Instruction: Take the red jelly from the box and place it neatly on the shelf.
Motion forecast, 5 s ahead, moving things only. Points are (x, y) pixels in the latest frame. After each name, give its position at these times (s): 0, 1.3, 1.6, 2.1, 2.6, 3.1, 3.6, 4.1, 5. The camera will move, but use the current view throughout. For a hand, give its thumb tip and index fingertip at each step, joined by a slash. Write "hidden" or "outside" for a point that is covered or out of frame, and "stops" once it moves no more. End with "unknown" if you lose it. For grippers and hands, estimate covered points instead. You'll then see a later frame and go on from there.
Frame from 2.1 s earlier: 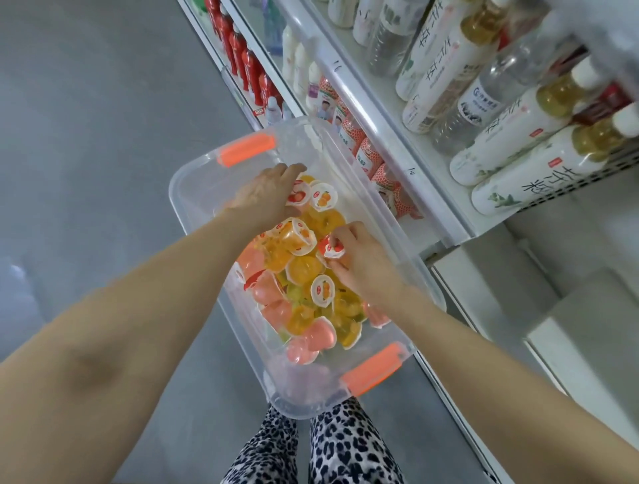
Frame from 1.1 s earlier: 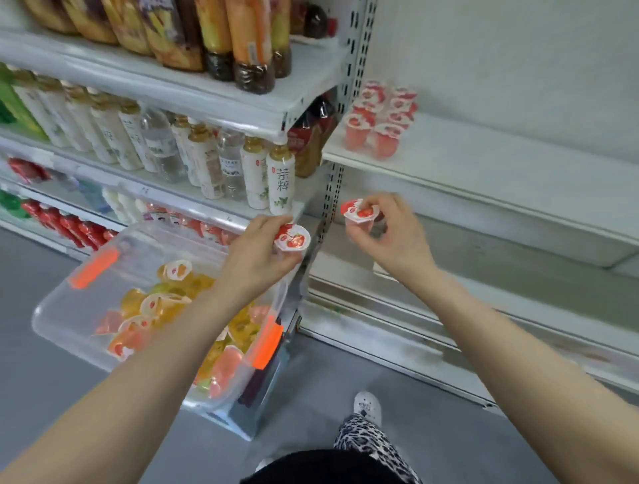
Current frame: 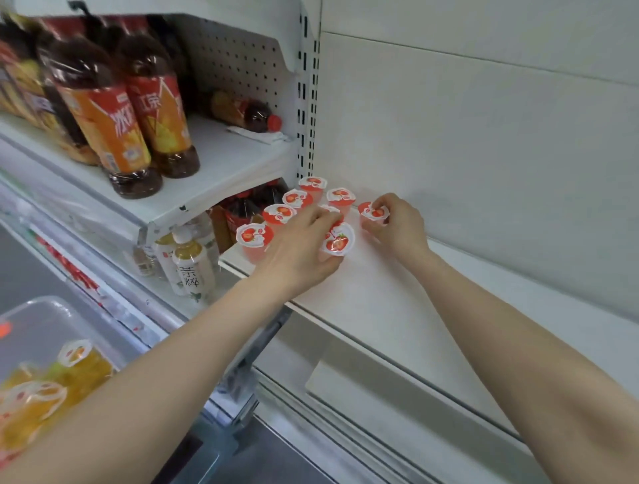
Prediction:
red jelly cup: (337, 242) (357, 232) stops
red jelly cup: hidden hidden hidden hidden outside outside (29, 387) (51, 398) (79, 382)
left hand: (337, 255)/(338, 214) (344, 224)/(333, 206) (266, 240)/(262, 214) outside outside outside outside outside (25, 406)/(36, 362)
right hand: (364, 221)/(375, 212) (393, 221)/(395, 206) (344, 239)/(349, 218) (109, 369)/(123, 333) (51, 432)/(46, 405) outside (48, 399)/(42, 365) (65, 411)/(64, 388) (80, 399)/(100, 363)

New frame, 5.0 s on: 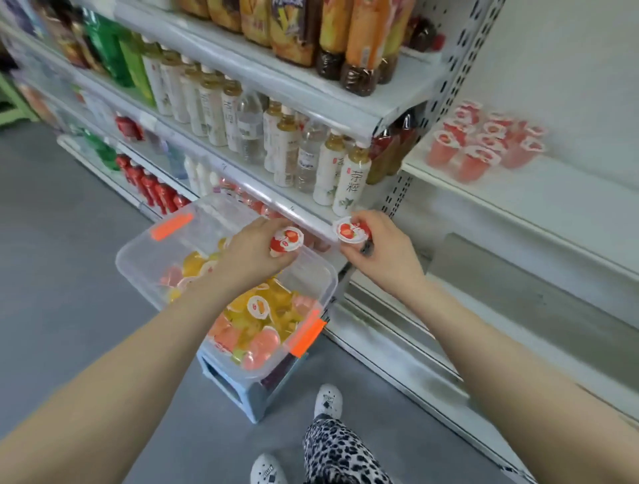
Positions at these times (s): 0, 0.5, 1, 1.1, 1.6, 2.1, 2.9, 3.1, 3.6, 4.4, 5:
red jelly cup: (352, 233) (554, 193) (537, 168) (530, 166) (524, 160) stops
red jelly cup: (287, 240) (431, 217) (476, 185) (476, 183) (512, 174) (513, 178) stops
red jelly cup: (266, 340) (266, 340) (266, 340) (266, 340) (266, 340) (266, 340) (266, 340) (266, 340) (266, 340) (255, 321) (276, 285)
left hand: (297, 252)/(289, 225) (443, 233)/(437, 202) (494, 199)/(482, 167) (495, 196)/(482, 165) (530, 187)/(515, 155) (528, 189)/(507, 159) (422, 178)/(412, 150) (330, 196)/(325, 165) (205, 309)/(199, 292) (201, 300)/(201, 296) (221, 326)/(214, 308)
right hand: (343, 248)/(352, 225) (536, 205)/(557, 187) (525, 181)/(539, 164) (518, 180)/(531, 163) (527, 176)/(534, 155) (556, 171)/(555, 148) (511, 168)/(511, 146) (432, 187)/(433, 164) (279, 308)/(270, 295) (255, 333)/(255, 316) (281, 291)/(274, 275)

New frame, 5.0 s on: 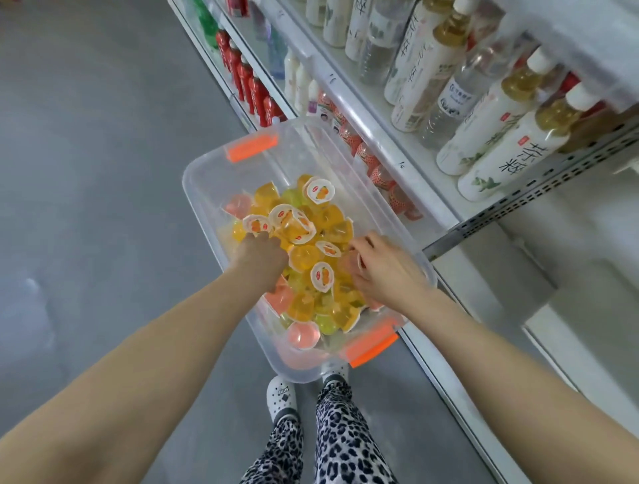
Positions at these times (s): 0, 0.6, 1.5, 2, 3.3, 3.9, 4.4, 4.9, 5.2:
red jelly cup: (351, 262) (362, 267) outside outside outside outside stops
red jelly cup: (278, 278) (284, 280) (537, 277) outside outside outside outside stops
left hand: (277, 285)/(275, 259) (276, 280)/(288, 258) (544, 319)/(543, 260) outside outside outside outside outside (330, 253)/(326, 226)
right hand: (355, 273)/(353, 249) (351, 266)/(359, 252) outside outside outside outside outside outside (497, 308)/(501, 270)

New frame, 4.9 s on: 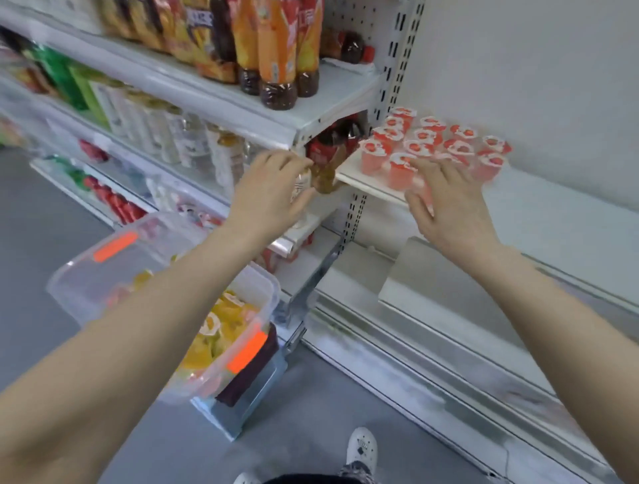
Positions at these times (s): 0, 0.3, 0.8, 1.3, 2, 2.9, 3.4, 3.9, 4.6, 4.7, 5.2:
red jelly cup: (237, 320) (237, 320) (228, 313) (220, 308) (217, 294) (318, 253) (517, 180) (495, 179) (488, 176) stops
red jelly cup: (168, 357) (168, 357) (168, 357) (172, 353) hidden (254, 274) (423, 195) (457, 181) (482, 197) stops
left hand: (309, 190)/(306, 165) (176, 286)/(172, 271) (160, 333)/(158, 318) (170, 338)/(168, 326) (172, 349)/(173, 329) (265, 289)/(257, 259) (437, 214)/(426, 179) (460, 198)/(461, 155) (488, 212)/(478, 180) (486, 211)/(475, 183) (483, 217)/(475, 182)
right hand: (412, 192)/(417, 162) (281, 271)/(277, 250) (232, 310)/(242, 307) (226, 315)/(217, 294) (212, 304)/(211, 286) (297, 263)/(312, 236) (494, 188)/(513, 176) (483, 195)/(491, 179) (524, 186)/(521, 165) (531, 185)/(526, 164) (531, 175)/(526, 153)

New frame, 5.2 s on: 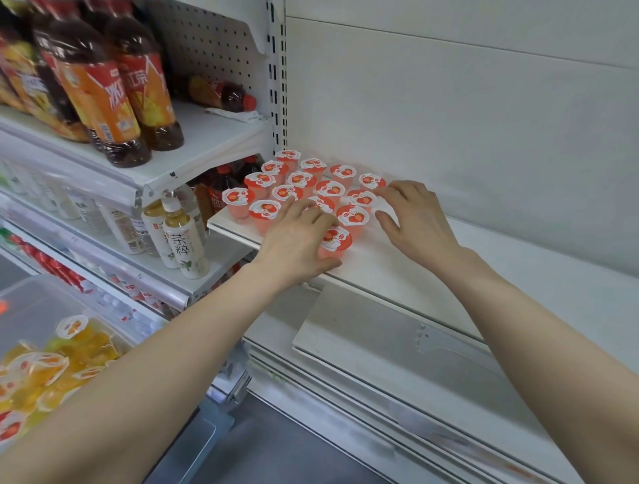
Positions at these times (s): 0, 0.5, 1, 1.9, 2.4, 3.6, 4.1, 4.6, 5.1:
red jelly cup: (9, 426) (9, 426) (9, 426) (1, 429) (31, 369) (67, 342) (116, 316) (303, 260) (418, 219)
red jelly cup: outside outside outside outside hidden outside outside (165, 276) (337, 203)
left hand: (338, 262)/(331, 225) (273, 220)/(268, 192) (50, 280)/(60, 251) outside outside outside (19, 359)/(20, 330) (193, 295)/(202, 254) (355, 216)/(344, 182)
right hand: (385, 215)/(380, 193) (344, 207)/(343, 184) (134, 281)/(141, 252) outside (21, 386)/(6, 360) (45, 357)/(52, 330) (93, 335)/(101, 306) (269, 260)/(294, 244) (403, 228)/(417, 212)

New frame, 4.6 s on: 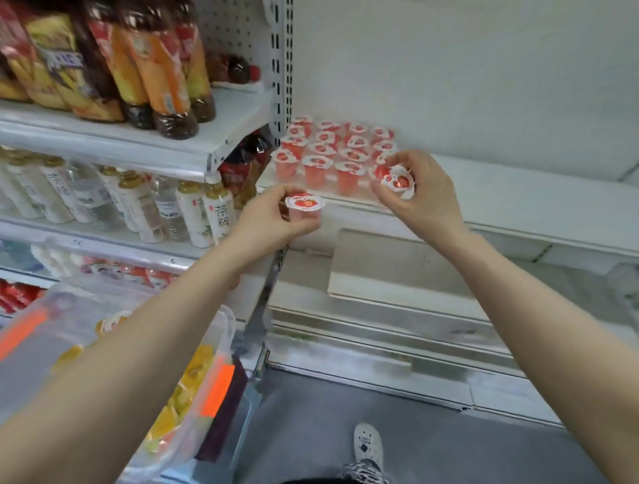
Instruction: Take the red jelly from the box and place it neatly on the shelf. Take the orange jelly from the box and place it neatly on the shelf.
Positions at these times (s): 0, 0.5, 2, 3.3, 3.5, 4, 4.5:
red jelly cup: (395, 181) (445, 149) (408, 140) (408, 140) hidden hidden hidden
red jelly cup: (304, 208) (404, 137) (424, 144) (407, 163) hidden hidden hidden
left hand: (321, 222)/(309, 194) (408, 149)/(389, 126) (418, 160)/(399, 143) (230, 251)/(214, 227) (139, 336)/(123, 317) (86, 415)/(81, 398) (87, 420)/(81, 396)
right hand: (377, 183)/(389, 169) (431, 160)/(438, 146) (432, 141)/(429, 129) (307, 240)/(301, 214) (243, 315)/(230, 289) (171, 410)/(147, 416) (164, 435)/(152, 425)

